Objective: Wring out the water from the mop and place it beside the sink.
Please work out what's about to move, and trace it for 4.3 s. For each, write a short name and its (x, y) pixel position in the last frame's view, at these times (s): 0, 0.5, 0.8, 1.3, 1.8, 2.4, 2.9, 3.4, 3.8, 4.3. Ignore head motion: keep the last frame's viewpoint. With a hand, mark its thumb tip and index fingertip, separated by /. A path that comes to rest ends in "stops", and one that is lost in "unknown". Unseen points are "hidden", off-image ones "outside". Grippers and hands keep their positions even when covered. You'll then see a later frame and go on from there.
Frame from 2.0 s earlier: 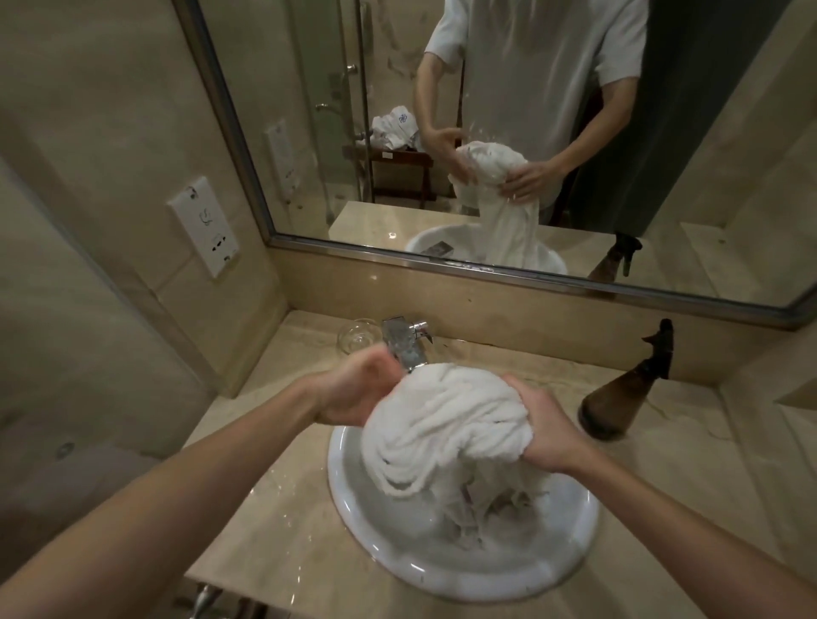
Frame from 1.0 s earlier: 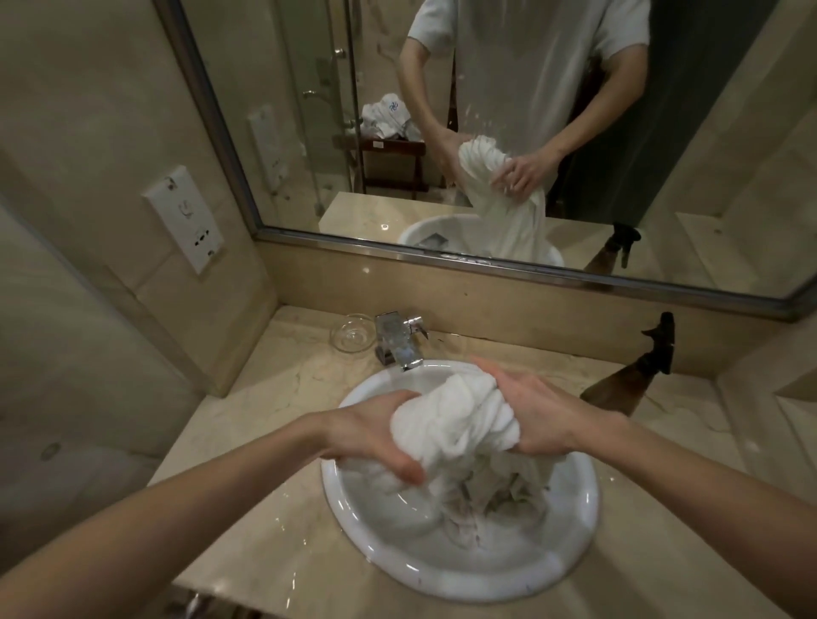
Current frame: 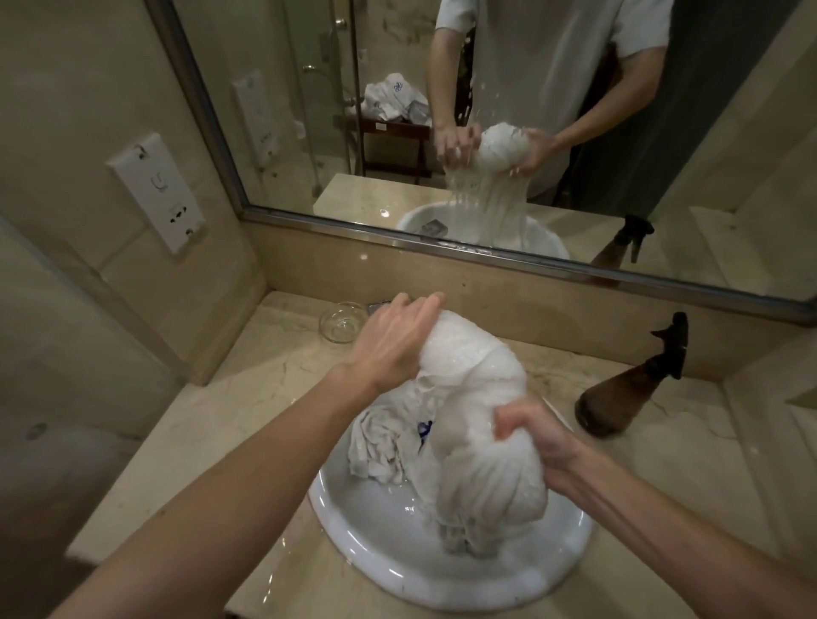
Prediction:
large white towel with blue lettering: (479, 415) (462, 402) (451, 416) (421, 434) (425, 417) (450, 443) (465, 413) (477, 409) (455, 411) (439, 415)
left hand: (402, 341)/(434, 287) (407, 329)/(424, 296) (389, 365)/(412, 318) (367, 411)/(363, 364) (344, 415)/(356, 414) (367, 522)/(398, 445) (380, 371)/(377, 317) (427, 346)/(423, 311) (412, 350)/(409, 319) (397, 365)/(388, 331)
right hand: (493, 443)/(459, 424) (472, 440)/(440, 416) (459, 460)/(427, 429) (456, 515)/(427, 454) (473, 437)/(465, 395) (507, 421)/(507, 383) (481, 452)/(480, 430) (475, 456)/(458, 428) (448, 453)/(427, 427) (434, 464)/(417, 427)

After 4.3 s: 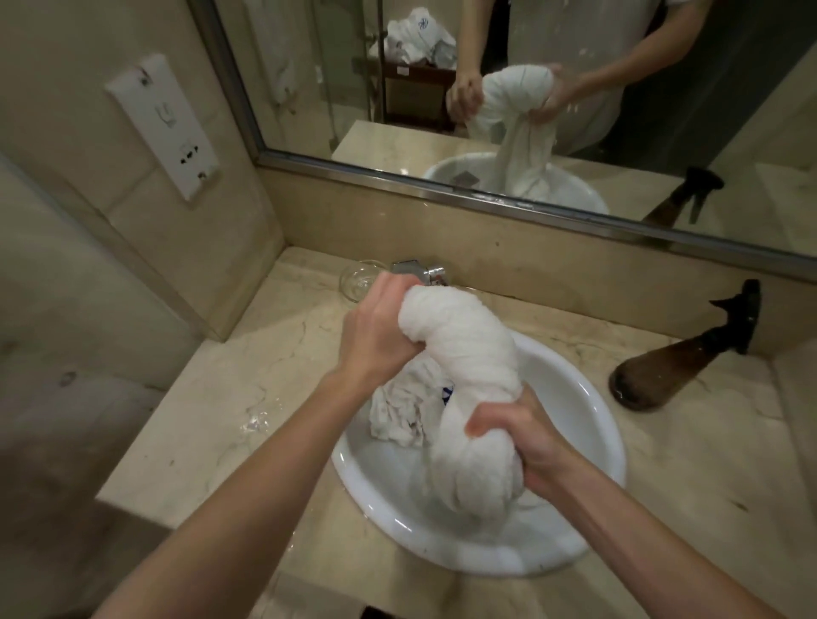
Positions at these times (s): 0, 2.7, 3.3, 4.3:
large white towel with blue lettering: (475, 383) (487, 407) (491, 394) (455, 375)
left hand: (429, 328)/(419, 291) (471, 472)/(507, 460) (435, 402)/(440, 338) (425, 323)/(429, 278)
right hand: (470, 435)/(451, 395) (534, 309)/(542, 296) (533, 415)/(503, 385) (459, 392)/(446, 350)

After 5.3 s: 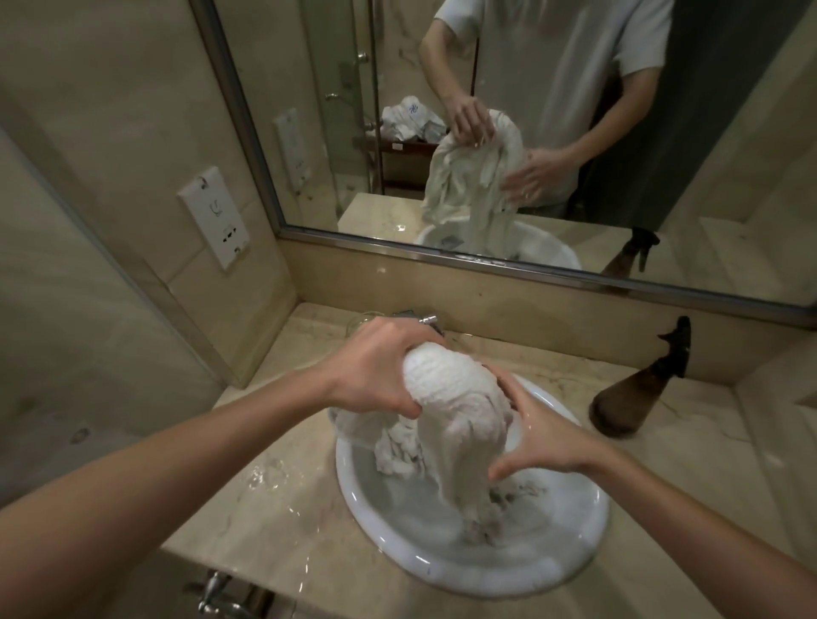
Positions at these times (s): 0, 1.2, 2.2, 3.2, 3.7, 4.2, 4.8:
large white towel with blue lettering: (449, 408) (450, 380) (435, 452) (465, 378) (474, 399) (470, 374) (466, 369)
left hand: (424, 412)/(448, 349) (409, 430)/(439, 382) (442, 442)/(473, 429) (428, 372)/(457, 399) (469, 434)/(474, 388) (428, 360)/(427, 305) (448, 344)/(433, 292)
right hand: (477, 486)/(474, 364) (494, 375)/(497, 339) (508, 496)/(458, 383) (513, 292)/(523, 298) (509, 377)/(493, 331) (491, 404)/(471, 385) (476, 392)/(469, 378)

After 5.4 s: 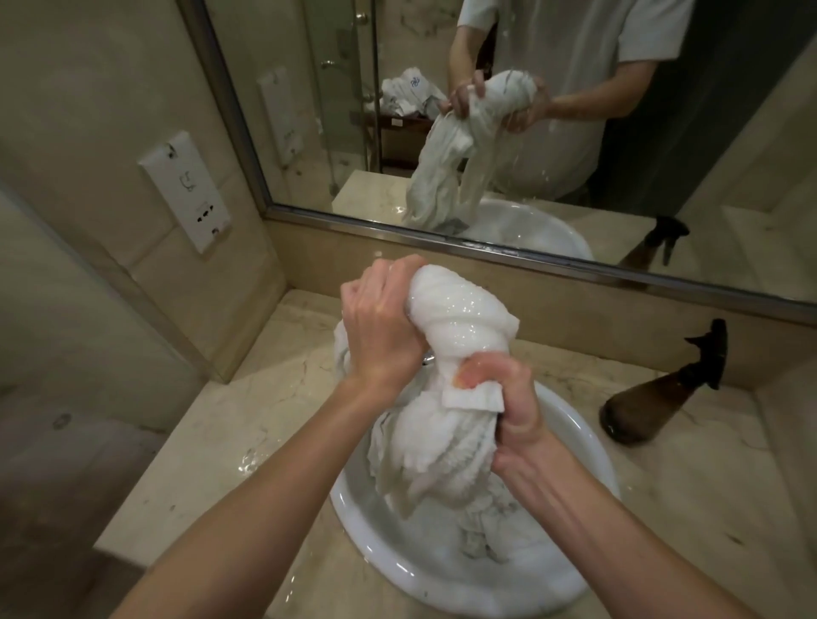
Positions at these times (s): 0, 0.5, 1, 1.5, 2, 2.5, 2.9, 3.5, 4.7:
large white towel with blue lettering: (453, 351) (459, 375) (470, 381) (486, 397) (506, 384) (508, 396) (483, 390) (493, 363) (464, 357)
left hand: (417, 301)/(421, 267) (427, 330)/(419, 288) (455, 339)/(443, 286) (444, 441)/(478, 336) (442, 294)/(515, 345) (470, 381)/(526, 400) (531, 455)/(529, 342) (463, 328)/(465, 247) (447, 301)/(437, 258)
right hand: (449, 390)/(446, 371) (454, 420)/(440, 373) (471, 470)/(460, 394) (534, 407)/(560, 383) (534, 317)/(579, 290) (543, 296)/(571, 283) (550, 346)/(543, 315) (510, 396)/(503, 377) (457, 384)/(448, 346)

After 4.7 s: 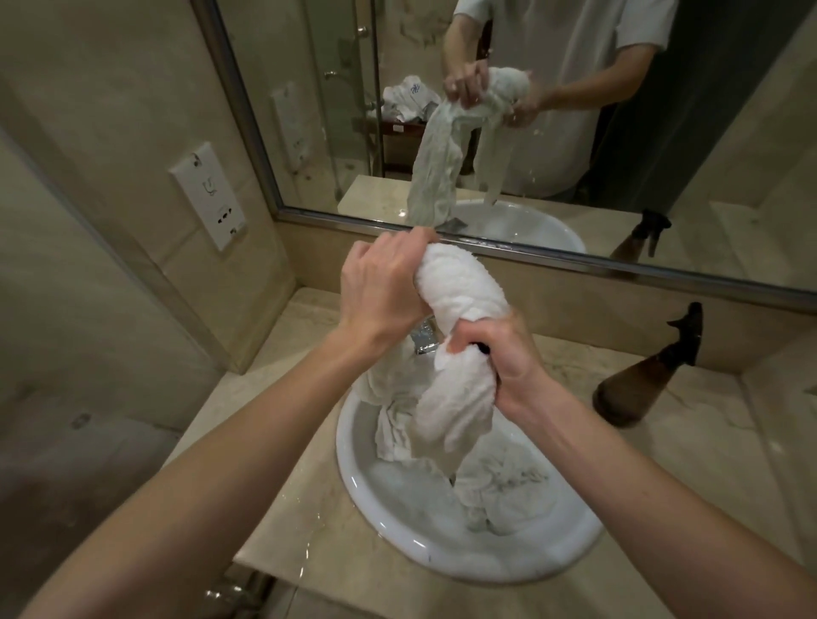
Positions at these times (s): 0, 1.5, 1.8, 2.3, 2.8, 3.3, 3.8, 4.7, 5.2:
large white towel with blue lettering: (457, 332) (420, 332) (430, 330) (439, 330) (430, 350) (451, 368) (434, 353) (444, 316) (445, 319)
left hand: (442, 284)/(433, 248) (393, 272)/(444, 331) (435, 302)/(461, 331) (456, 313)/(468, 345) (496, 270)/(482, 314) (478, 332)/(508, 368) (487, 348)/(470, 298) (489, 316)/(495, 238) (499, 299)/(494, 237)
right hand: (450, 352)/(442, 322) (468, 307)/(474, 255) (505, 301)/(496, 252) (504, 280)/(489, 230) (490, 278)/(474, 228) (507, 291)/(506, 263) (505, 332)/(508, 293) (471, 298)/(524, 260) (482, 283)/(517, 253)

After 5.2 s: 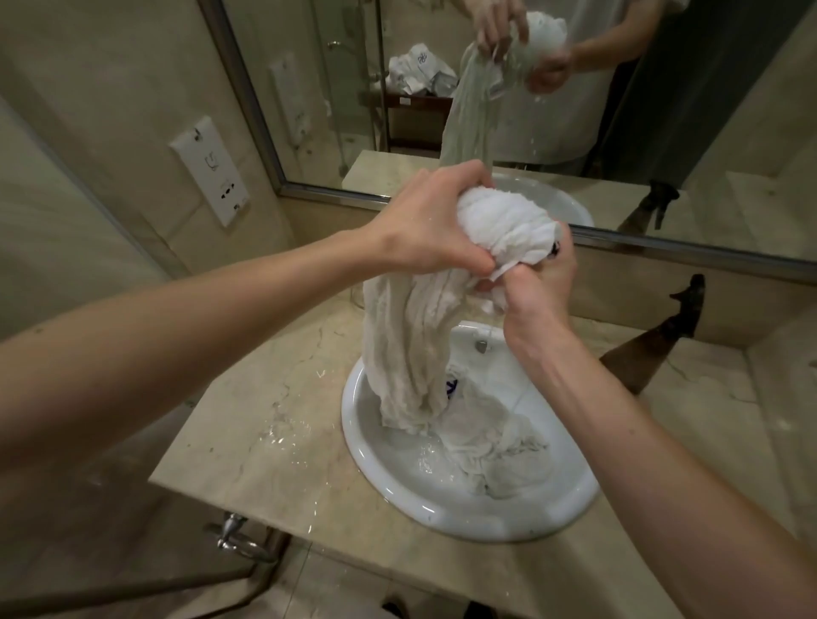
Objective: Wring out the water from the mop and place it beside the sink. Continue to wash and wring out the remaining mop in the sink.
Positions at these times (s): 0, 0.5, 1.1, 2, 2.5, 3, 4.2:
large white towel with blue lettering: (440, 287) (437, 290) (425, 257) (342, 331) (278, 383) (259, 392) (273, 392)
left hand: (492, 265)/(489, 204) (487, 269)/(485, 207) (403, 341)/(410, 301) (316, 275)/(310, 269) (276, 324)/(256, 322) (284, 385)/(283, 350) (438, 433)/(445, 384)
right hand: (477, 250)/(513, 221) (475, 259)/(505, 232) (491, 234)/(503, 191) (381, 335)/(408, 302) (298, 386)/(328, 388) (296, 390)/(325, 348) (479, 444)/(498, 408)

